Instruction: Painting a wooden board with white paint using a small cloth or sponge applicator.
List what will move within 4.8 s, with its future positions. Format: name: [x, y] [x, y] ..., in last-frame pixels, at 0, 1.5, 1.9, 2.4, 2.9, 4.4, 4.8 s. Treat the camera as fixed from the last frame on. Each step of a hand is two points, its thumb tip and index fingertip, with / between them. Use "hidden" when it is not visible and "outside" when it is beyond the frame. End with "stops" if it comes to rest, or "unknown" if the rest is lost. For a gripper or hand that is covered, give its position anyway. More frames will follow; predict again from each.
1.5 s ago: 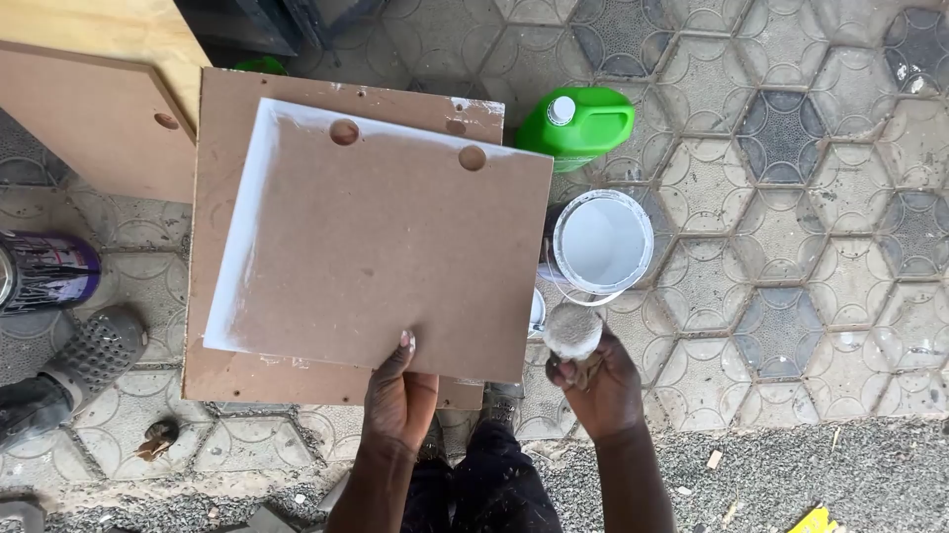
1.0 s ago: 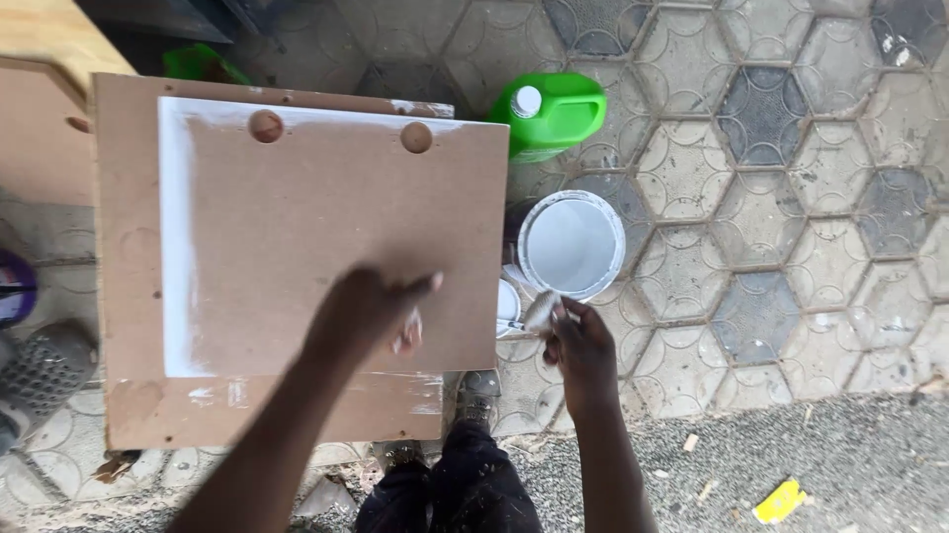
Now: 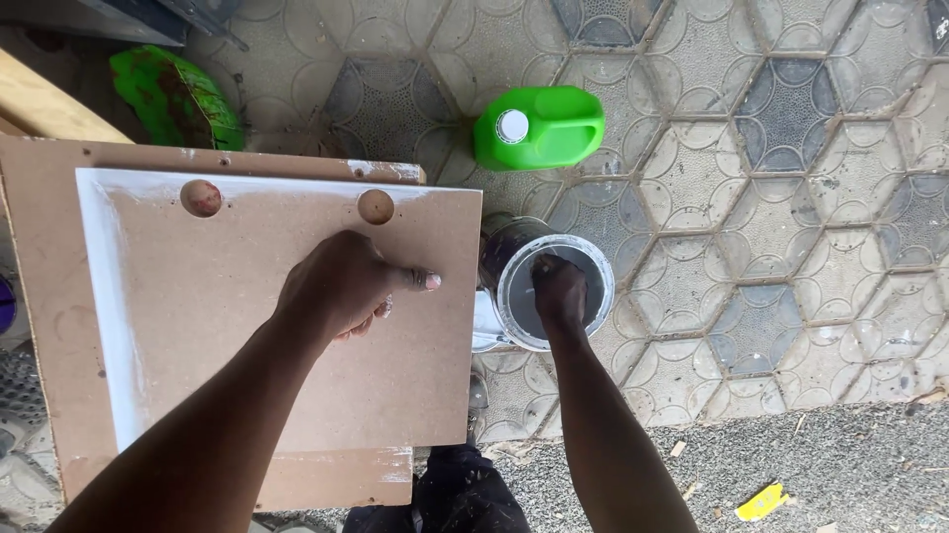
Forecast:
MDF board with white-painted edges and two round holes: [289, 311] [304, 314] [312, 313] [328, 312] [350, 312] stops
small paint-soaked sponge applicator: [543, 266] [526, 286] [545, 334] [494, 411] [479, 474] [478, 288] [478, 285]
left hand: [435, 273]/[391, 298] [434, 280]/[394, 309] [435, 280]/[399, 309] [440, 284]/[390, 315] [450, 293]/[388, 318] [443, 290]/[397, 324] [454, 294]/[397, 314]
right hand: [542, 267]/[539, 261] [541, 291]/[528, 292] [568, 323]/[546, 338] [505, 413]/[499, 401] [500, 475]/[487, 475] [494, 289]/[491, 295] [490, 271]/[495, 283]

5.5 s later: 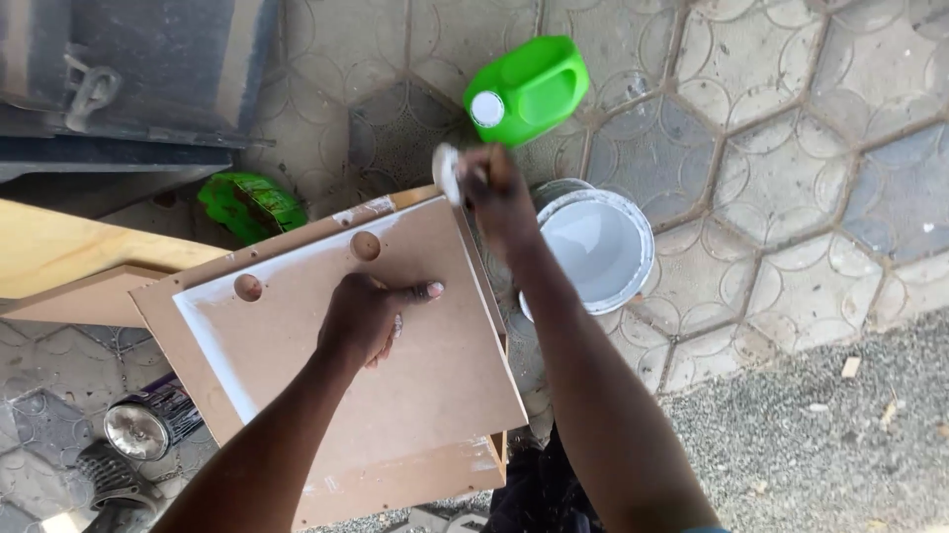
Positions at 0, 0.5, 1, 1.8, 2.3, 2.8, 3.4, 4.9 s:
MDF board with white-painted edges and two round holes: [354, 341] [326, 345] [313, 351] [312, 354] [315, 354] [324, 348] [336, 341] [356, 344]
small paint-soaked sponge applicator: [448, 173] [555, 292] [573, 224] [564, 247] [546, 262] [510, 294] [521, 372] [543, 423]
left hand: [434, 287]/[402, 334] [421, 289]/[393, 336] [417, 285]/[387, 332] [408, 290]/[390, 320] [415, 283]/[391, 327] [421, 288]/[394, 334] [438, 285]/[383, 336] [443, 293]/[387, 344]
right hand: [463, 166]/[466, 169] [557, 286]/[569, 270] [571, 230]/[567, 221] [581, 243]/[574, 249] [570, 267]/[553, 264] [523, 295]/[522, 275] [534, 370]/[533, 376] [551, 432]/[558, 422]

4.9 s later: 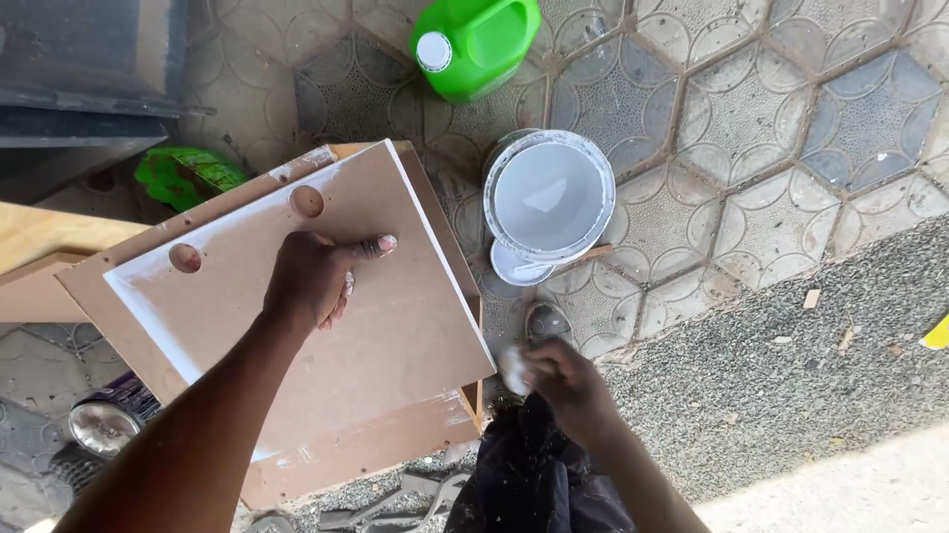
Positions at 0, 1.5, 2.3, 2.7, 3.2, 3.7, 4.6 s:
MDF board with white-painted edges and two round holes: [307, 299] [278, 311] [264, 324] [271, 326] [272, 320] [282, 315] [313, 303]
small paint-soaked sponge applicator: [515, 369] [479, 329] [481, 380] [342, 67] [410, 104] [418, 151] [435, 192]
left hand: [398, 241]/[341, 297] [389, 238]/[330, 296] [335, 202]/[332, 288] [334, 210]/[347, 284] [337, 210]/[349, 272] [342, 207]/[354, 286] [361, 201]/[363, 286]
right hand: [523, 377]/[529, 367] [485, 319]/[490, 324] [510, 395]/[475, 386] [338, 56]/[324, 35] [409, 91]/[399, 81] [425, 143]/[418, 143] [406, 170]/[400, 177]

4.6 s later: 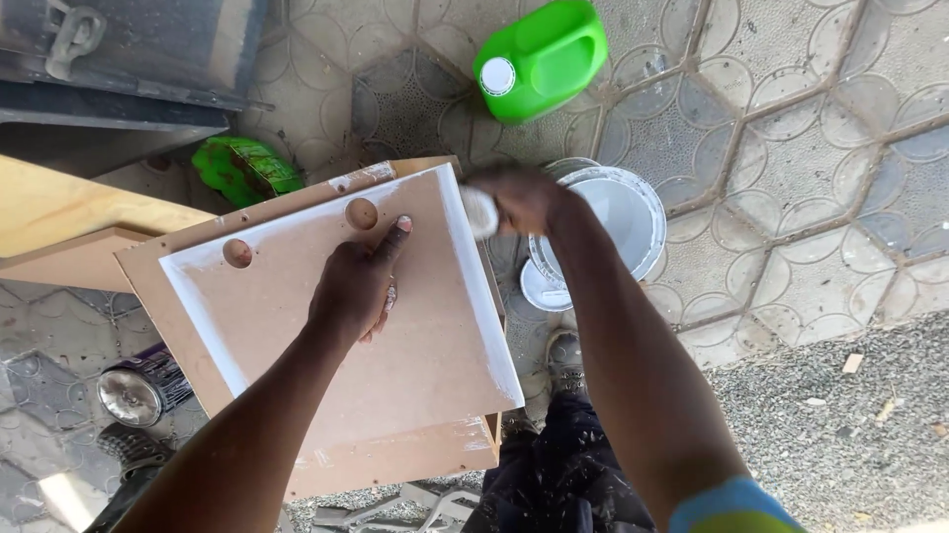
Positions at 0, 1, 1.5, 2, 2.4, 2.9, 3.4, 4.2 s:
small paint-soaked sponge applicator: [477, 212] [530, 387] [446, 166] [529, 382] [527, 334] [528, 372] [464, 166] [540, 400]
right hand: [452, 188]/[444, 193] [523, 364]/[527, 368] [455, 155]/[447, 159] [516, 349]/[506, 366] [525, 303]/[522, 313] [524, 358]/[527, 363] [478, 159]/[470, 163] [531, 375]/[525, 384]

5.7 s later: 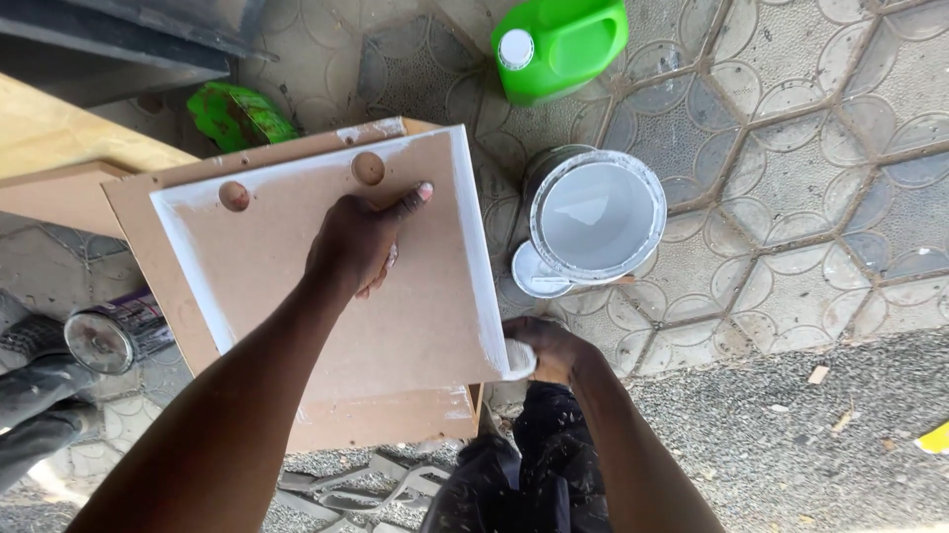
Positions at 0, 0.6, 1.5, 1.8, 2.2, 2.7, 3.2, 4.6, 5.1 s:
MDF board with white-painted edges and two round holes: [341, 266] [300, 302] [304, 302] [293, 298] [238, 307] [287, 275] [349, 260] [321, 263] [322, 265]
small paint-soaked sponge applicator: [516, 358] [528, 381] [386, 433] [366, 452] [410, 471] [579, 441] [576, 365] [585, 203] [567, 210]
left hand: [423, 188]/[397, 261] [370, 235]/[391, 301] [316, 385]/[346, 375] [334, 387]/[325, 377] [155, 372]/[145, 352] [405, 247]/[420, 231] [475, 287]/[477, 280] [411, 236]/[371, 179] [411, 238]/[373, 179]
right hand: [500, 331]/[486, 340] [544, 364]/[538, 364] [393, 438]/[401, 425] [378, 462]/[389, 445] [436, 488]/[454, 487] [618, 457]/[619, 460] [599, 383]/[605, 359] [589, 188]/[585, 193] [584, 212]/[576, 215]

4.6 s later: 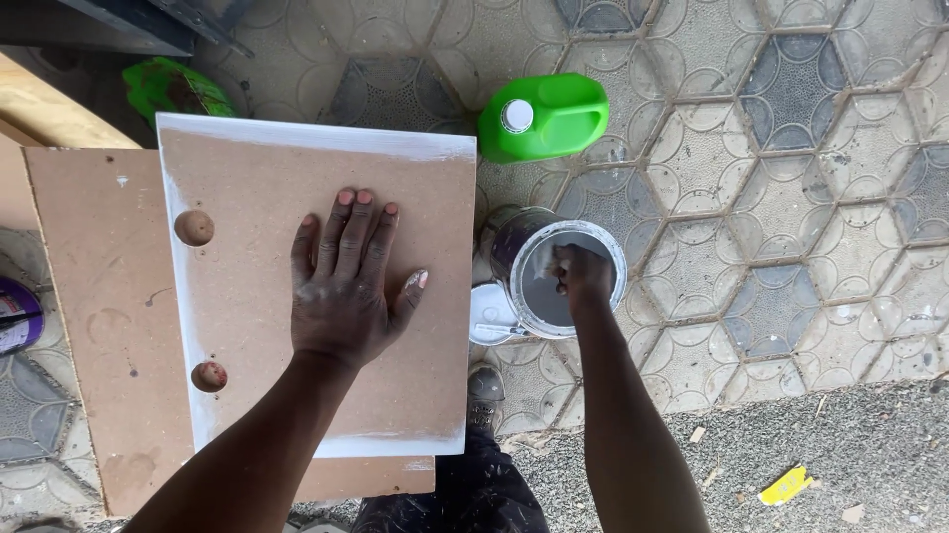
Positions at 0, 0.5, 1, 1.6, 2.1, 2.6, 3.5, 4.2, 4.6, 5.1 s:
MDF board with white-painted edges and two round holes: [320, 289] [321, 291] [320, 290] [317, 289] [320, 289] [334, 289] [351, 286] stops
small paint-soaked sponge applicator: [555, 264] [539, 268] [547, 277] [571, 296] [552, 264] [509, 255] [478, 151] [484, 118] [463, 169] [500, 125]
right hand: [560, 251]/[554, 255] [554, 273]/[547, 274] [562, 281]/[555, 285] [570, 307]/[573, 316] [566, 252]/[565, 261] [522, 263]/[513, 247] [487, 137]/[488, 132] [485, 110]/[485, 125] [488, 191]/[474, 153] [509, 107]/[507, 105]

